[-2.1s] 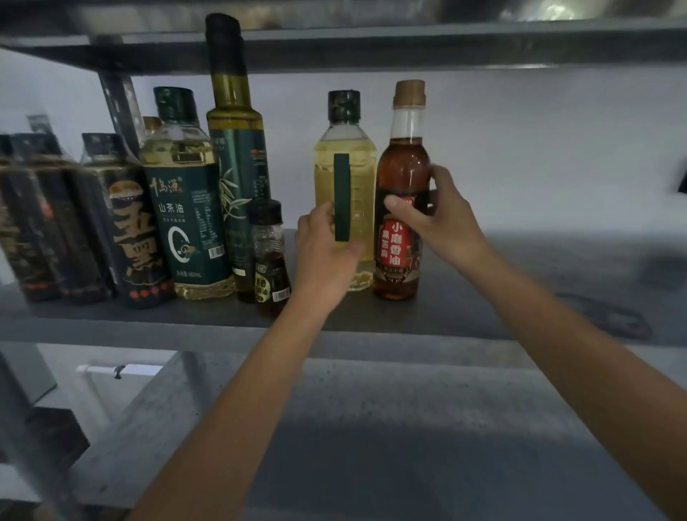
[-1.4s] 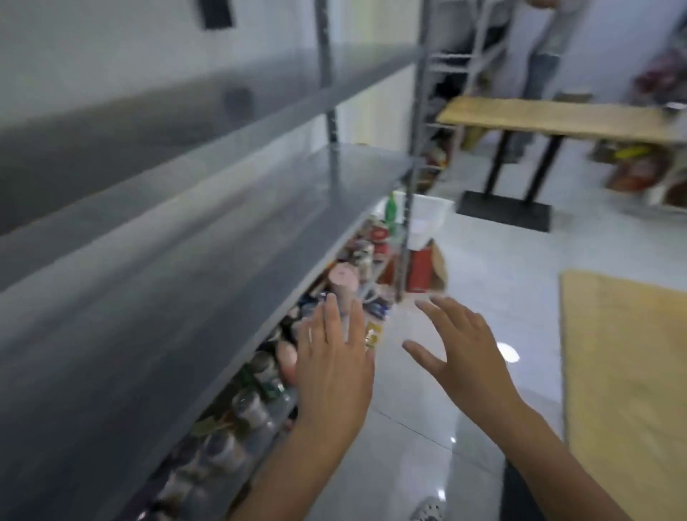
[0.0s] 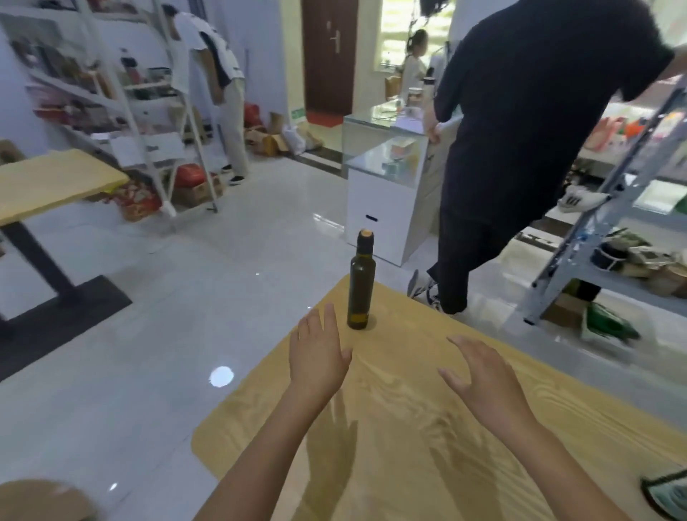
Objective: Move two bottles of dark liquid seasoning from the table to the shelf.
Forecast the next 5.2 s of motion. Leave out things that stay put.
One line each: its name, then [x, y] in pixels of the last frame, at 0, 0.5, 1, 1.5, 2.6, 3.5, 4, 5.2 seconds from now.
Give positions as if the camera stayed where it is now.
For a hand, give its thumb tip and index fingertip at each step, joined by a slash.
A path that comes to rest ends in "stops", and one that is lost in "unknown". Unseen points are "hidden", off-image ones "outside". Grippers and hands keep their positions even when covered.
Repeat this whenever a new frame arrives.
tall dark green olive oil bottle: [362, 283] [363, 283] [405, 303] [508, 410] outside outside outside hidden
left hand: [351, 340]/[326, 297] [380, 258]/[366, 251] [421, 296]/[412, 287] [542, 424]/[530, 404] outside outside outside unknown
right hand: [436, 365]/[445, 334] [416, 324]/[428, 302] [470, 363]/[489, 339] [633, 460]/[651, 421] outside outside outside unknown

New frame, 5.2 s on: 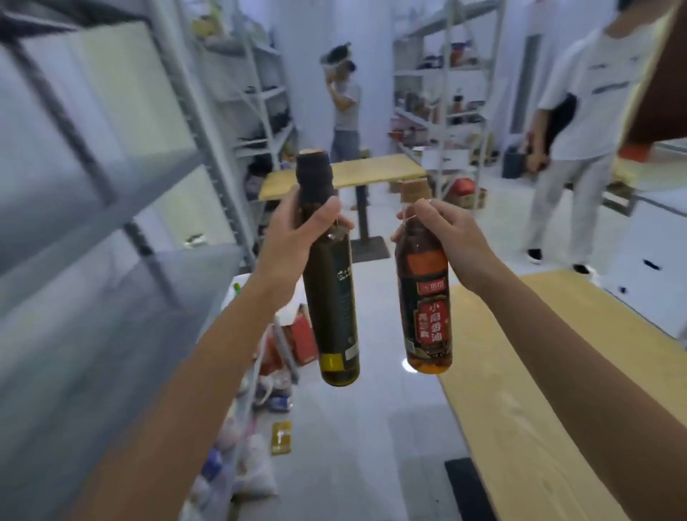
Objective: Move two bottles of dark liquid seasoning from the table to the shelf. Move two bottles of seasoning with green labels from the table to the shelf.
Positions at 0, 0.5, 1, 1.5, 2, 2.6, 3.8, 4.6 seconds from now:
tall dark green olive oil bottle: [328, 277] outside hidden hidden hidden hidden hidden hidden
sesame oil bottle with red label: [424, 285] [145, 287] outside hidden hidden hidden hidden hidden
left hand: [341, 200]/[335, 195] outside unknown
right hand: [413, 206]/[400, 223] [15, 111]/outside unknown

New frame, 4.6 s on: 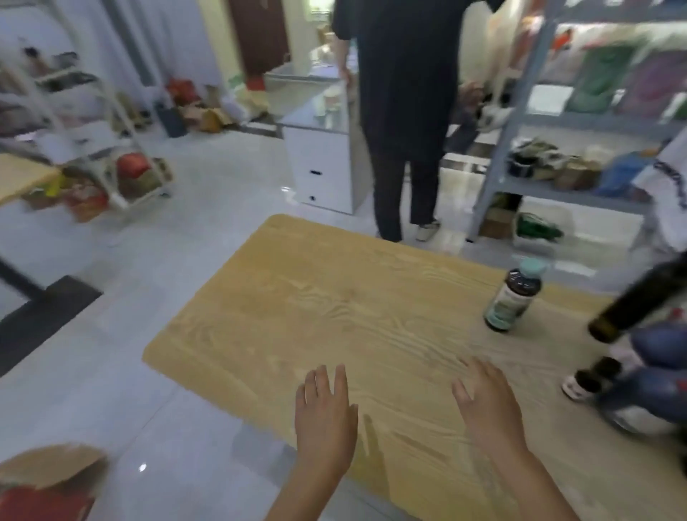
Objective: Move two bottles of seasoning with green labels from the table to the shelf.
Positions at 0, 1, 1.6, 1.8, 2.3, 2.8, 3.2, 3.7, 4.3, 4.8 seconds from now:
sauce bottle with teal cap and label: [513, 297] [544, 289] [547, 314] [543, 332] [498, 364] [511, 370] [515, 368] [521, 344] [525, 339] [501, 339]
small dark bottle with white label: [589, 380] [589, 380] [586, 374] [585, 379] [562, 374] [559, 395] stops
tall dark green olive oil bottle: [639, 301] [639, 301] [639, 301] [639, 301] [639, 301] [639, 301] [639, 301] [639, 301] [613, 288] [547, 269]
left hand: [358, 411]/[340, 369] [550, 298]/[535, 256] [540, 322]/[533, 286] [535, 341]/[531, 302] [487, 350]/[474, 312] [512, 357]/[493, 321] [519, 354]/[498, 317] [525, 337]/[509, 301] [530, 332]/[512, 295] [496, 329]/[477, 300]
right hand: [455, 372]/[460, 350] [613, 378]/[619, 359] [590, 366]/[592, 349] [589, 366]/[593, 354] [578, 326]/[572, 343] [558, 373]/[550, 357] [553, 381]/[551, 360] outside [636, 237]/[645, 229] [611, 200]/[620, 189]

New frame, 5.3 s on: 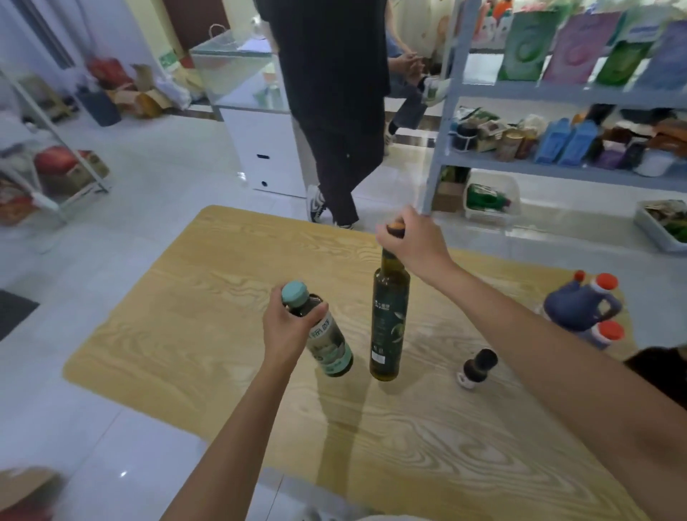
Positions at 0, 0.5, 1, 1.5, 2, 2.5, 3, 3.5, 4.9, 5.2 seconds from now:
sauce bottle with teal cap and label: [320, 331] [294, 370] [292, 371] [291, 380] [249, 373] [7, 451] hidden hidden hidden hidden
tall dark green olive oil bottle: [390, 308] [353, 328] [323, 343] [337, 348] [306, 325] [113, 365] hidden hidden hidden hidden
left hand: [322, 301]/[300, 288] [303, 338]/[292, 330] [298, 336]/[291, 325] [302, 352]/[292, 341] [240, 306]/[243, 313] outside unknown
right hand: [377, 228]/[396, 233] [332, 303]/[344, 291] [310, 371]/[308, 328] [318, 374]/[328, 349] [272, 333]/[296, 311] [50, 337]/[99, 350] unknown

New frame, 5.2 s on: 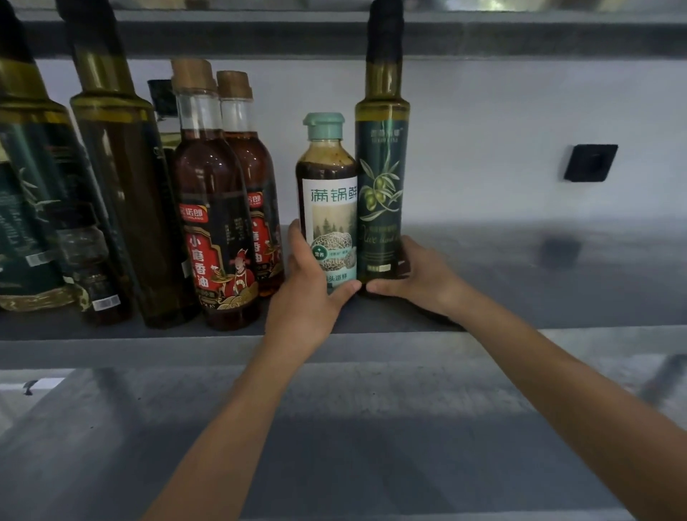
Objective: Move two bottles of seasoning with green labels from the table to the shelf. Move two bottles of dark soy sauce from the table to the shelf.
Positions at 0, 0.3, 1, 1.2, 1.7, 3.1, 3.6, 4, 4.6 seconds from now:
tall dark green olive oil bottle: [381, 156] [381, 181] hidden hidden hidden hidden hidden hidden hidden
left hand: [359, 280]/[304, 214] [370, 388]/[356, 342] outside unknown
right hand: [363, 286]/[377, 243] [469, 348]/[469, 324] unknown

